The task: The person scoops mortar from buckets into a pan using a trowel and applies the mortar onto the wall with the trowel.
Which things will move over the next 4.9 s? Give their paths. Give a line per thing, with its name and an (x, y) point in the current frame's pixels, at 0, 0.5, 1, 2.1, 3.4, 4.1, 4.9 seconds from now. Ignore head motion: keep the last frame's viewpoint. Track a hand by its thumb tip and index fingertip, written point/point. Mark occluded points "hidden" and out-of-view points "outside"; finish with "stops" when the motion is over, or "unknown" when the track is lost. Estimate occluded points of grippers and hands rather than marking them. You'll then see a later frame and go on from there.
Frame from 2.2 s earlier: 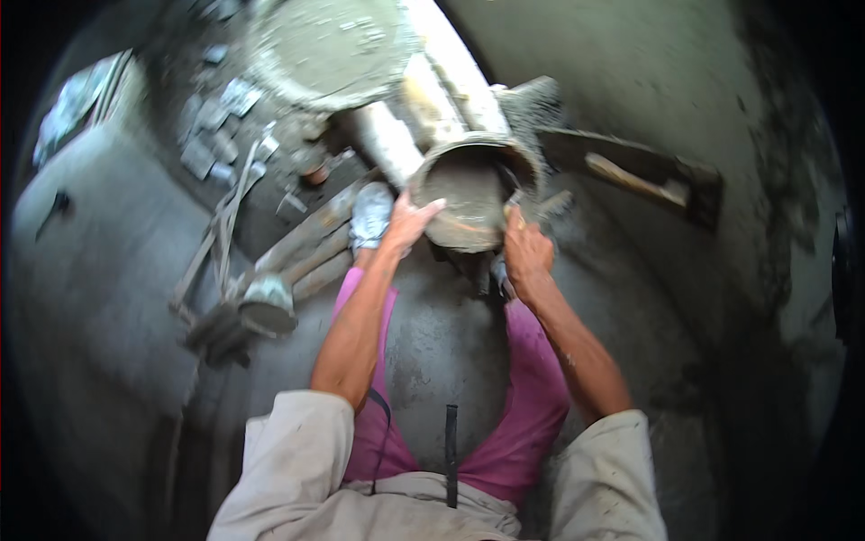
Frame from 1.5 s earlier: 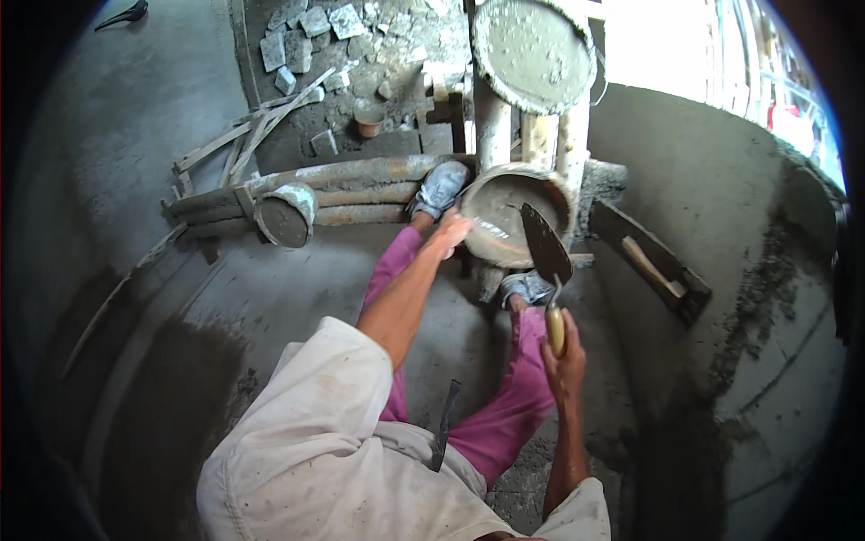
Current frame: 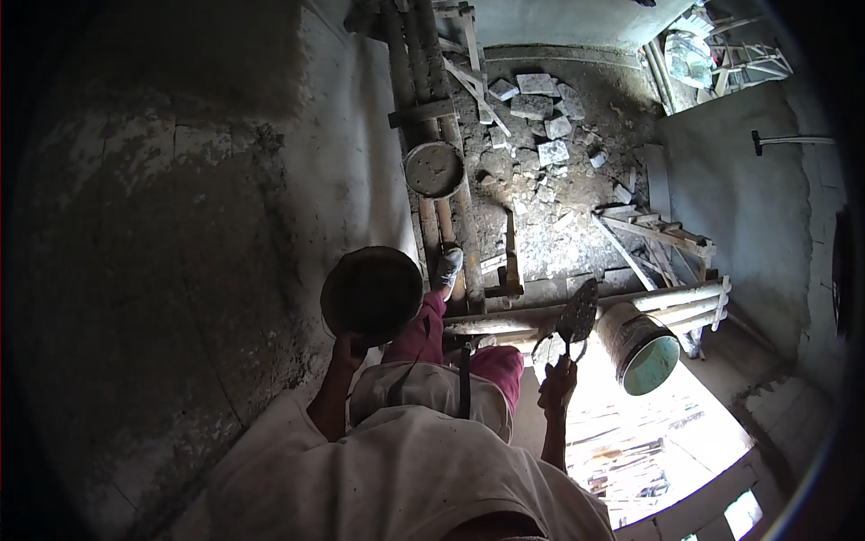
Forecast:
dark round mortar pan: (372, 295) (359, 290) (362, 294) (427, 228) (421, 227) (429, 225) (418, 230)
wooden-handled trowel: (573, 329) (554, 311) (536, 253) (449, 171) (441, 197) (440, 215) (429, 224)
left hand: (356, 331)/(357, 329) (346, 329)/(347, 325) (352, 336)/(352, 330) (413, 249)/(410, 248) (397, 233)/(398, 229) (402, 232)/(405, 230) (388, 240)/(394, 236)
right hand: (551, 364)/(558, 360) (533, 353)/(546, 345) (533, 300)/(539, 285) (449, 185)/(453, 182) (454, 218)/(457, 208) (453, 225)/(448, 221) (438, 237)/(439, 234)

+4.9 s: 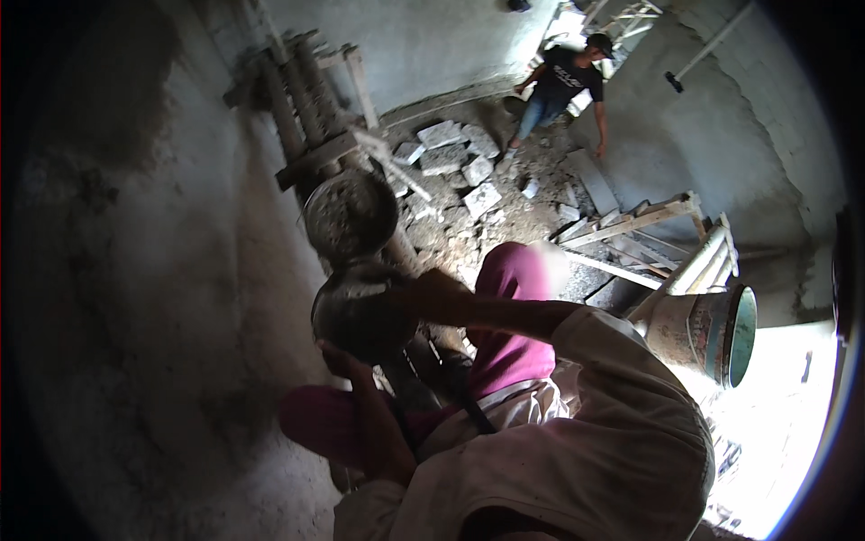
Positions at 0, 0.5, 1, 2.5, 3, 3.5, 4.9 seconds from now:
wooden-handled trowel: (378, 288) (408, 221) (382, 236) (392, 302) (403, 302) (409, 241) (374, 227)
left hand: (319, 338)/(329, 333) (322, 356)/(346, 352) (329, 350)/(337, 349) (319, 351)/(332, 346) (323, 353)/(334, 352) (323, 351)/(335, 347) (327, 345)/(340, 340)
right hand: (402, 306)/(401, 302) (420, 253)/(423, 254) (359, 247)/(366, 249) (427, 329)/(414, 303) (442, 321)/(419, 304) (427, 261)/(408, 251) (386, 235)/(388, 232)

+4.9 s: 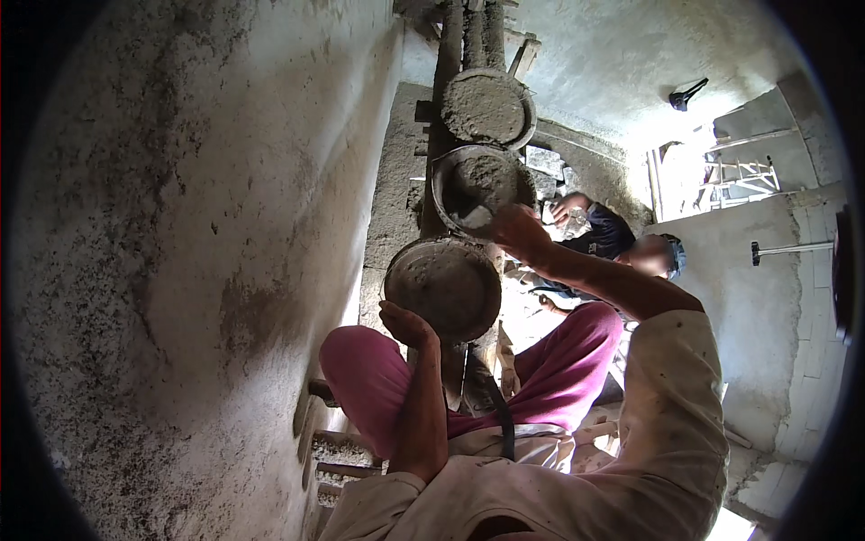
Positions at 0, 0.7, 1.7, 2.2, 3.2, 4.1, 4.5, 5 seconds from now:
dark round mortar pan: (442, 289) (454, 287) (438, 300) (433, 309) (441, 297) (455, 284) (442, 288) (439, 293)
wooden-handled trowel: (484, 219) (547, 197) (503, 234) (503, 234) (502, 231) (520, 194) (497, 215) (508, 203)
left hand: (382, 304)/(391, 303) (396, 298)/(406, 301) (378, 316)/(376, 317) (371, 323)/(371, 322) (380, 311)/(377, 309) (404, 287)/(407, 285) (391, 292)/(398, 294) (382, 303)/(380, 301)
right hand: (502, 237)/(506, 236) (573, 235)/(576, 207) (517, 126)/(516, 132) (515, 114)/(524, 106) (520, 260)/(512, 240) (544, 200)/(543, 191) (508, 213)/(514, 227) (531, 216)/(526, 213)

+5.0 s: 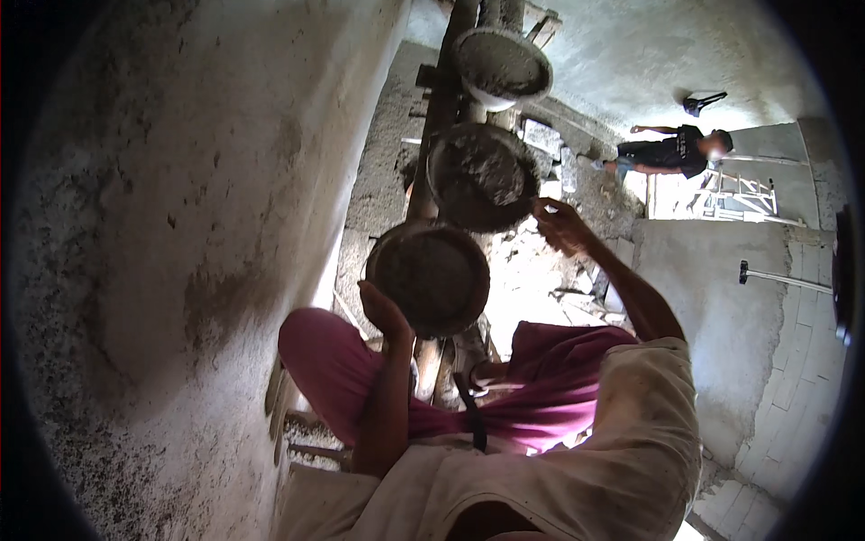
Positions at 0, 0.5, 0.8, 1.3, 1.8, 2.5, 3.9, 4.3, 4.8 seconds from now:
wooden-handled trowel: (514, 189) (461, 283) (477, 248) (444, 299) (467, 285) (442, 306) (576, 188) (507, 246) (504, 205)
left hand: (365, 284)/(363, 279) (365, 278)/(377, 269) (362, 279)/(371, 270) (364, 277)/(369, 271) (367, 278)/(371, 271) (353, 284)/(359, 274) (368, 280)/(373, 273) (357, 284)/(366, 276) (360, 282)/(363, 274)
right hand: (539, 210)/(532, 204) (489, 313)/(485, 297) (498, 283)/(491, 265) (449, 302)/(450, 317) (472, 315)/(471, 307) (453, 326)/(452, 319) (583, 220)/(585, 217) (493, 249)/(496, 255) (510, 238)/(513, 222)

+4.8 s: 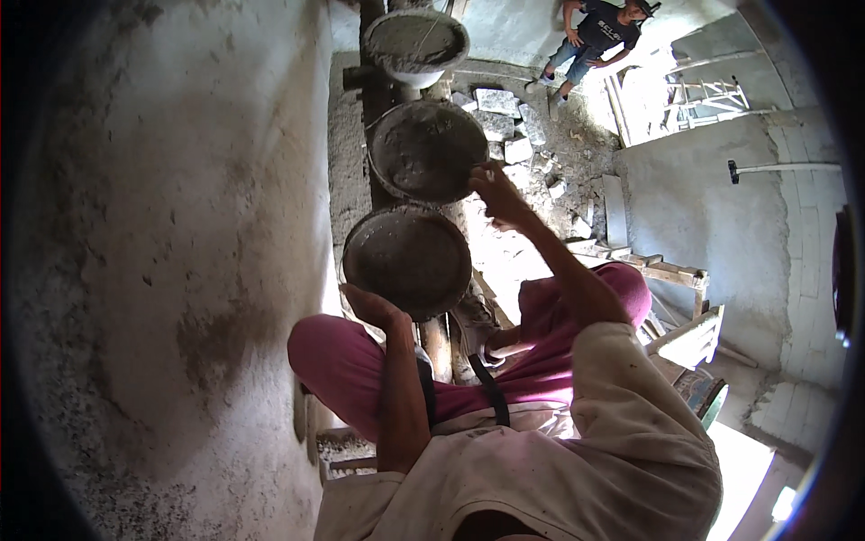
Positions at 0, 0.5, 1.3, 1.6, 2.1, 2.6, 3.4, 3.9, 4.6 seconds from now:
dark round mortar pan: (407, 262) (415, 258) (454, 239) (418, 257) (415, 260) (418, 257) (412, 260) (414, 254) (409, 264)
wooden-handled trowel: (466, 169) (515, 198) (520, 155) (469, 176) (463, 166) (456, 253) (440, 264) (439, 260) (434, 284)
left hand: (347, 283)/(351, 276) (349, 282)/(356, 276) (364, 274)/(371, 267) (353, 282)/(359, 275) (354, 282)/(355, 277) (356, 278)/(359, 271) stops
right hand: (481, 199)/(478, 182) (522, 214)/(522, 207) (489, 171)/(493, 168) (468, 185)/(470, 190) (485, 196)/(485, 186) (491, 282)/(486, 264) (471, 288)/(469, 276) (457, 280)/(447, 273) (467, 290)/(460, 277)

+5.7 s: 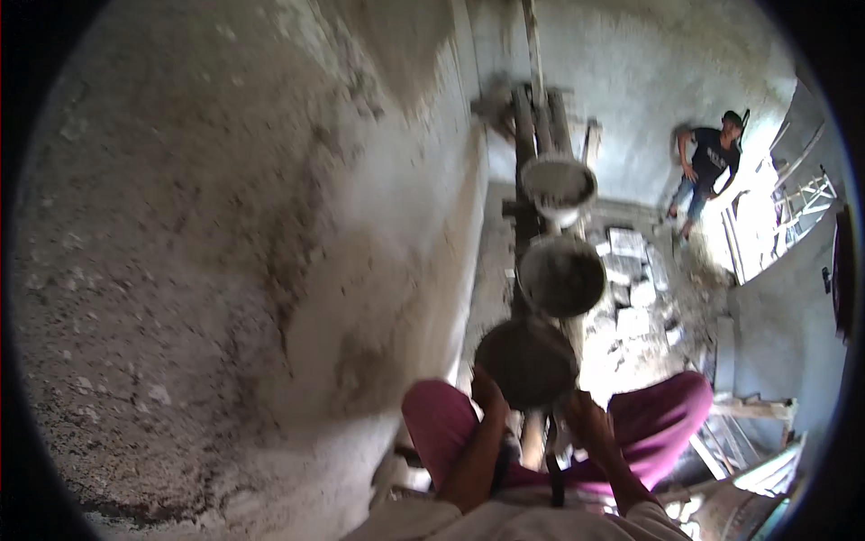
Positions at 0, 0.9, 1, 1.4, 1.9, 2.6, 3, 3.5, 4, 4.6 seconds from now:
dark round mortar pan: (526, 365) (535, 362) (536, 358) (539, 358) (545, 346) (543, 356) (555, 351) stops
wooden-handled trowel: (553, 392) (642, 273) (637, 287) (577, 343) (571, 373) (563, 392) (587, 369) (745, 78) hidden (589, 353)
left hand: (480, 364)/(494, 371) (504, 404)/(503, 410) (505, 404)/(507, 409) (526, 420)/(525, 425) (504, 403)/(506, 409) (516, 425)/(512, 437) (490, 471)/(470, 457) outside outside outside/(474, 536)
right hand: (576, 413)/(582, 395) (634, 300)/(635, 293) (632, 313)/(631, 309) (605, 377)/(604, 354) (583, 380)/(583, 373) (591, 405)/(587, 395) (599, 392)/(589, 401) (747, 109)/(749, 125) unknown

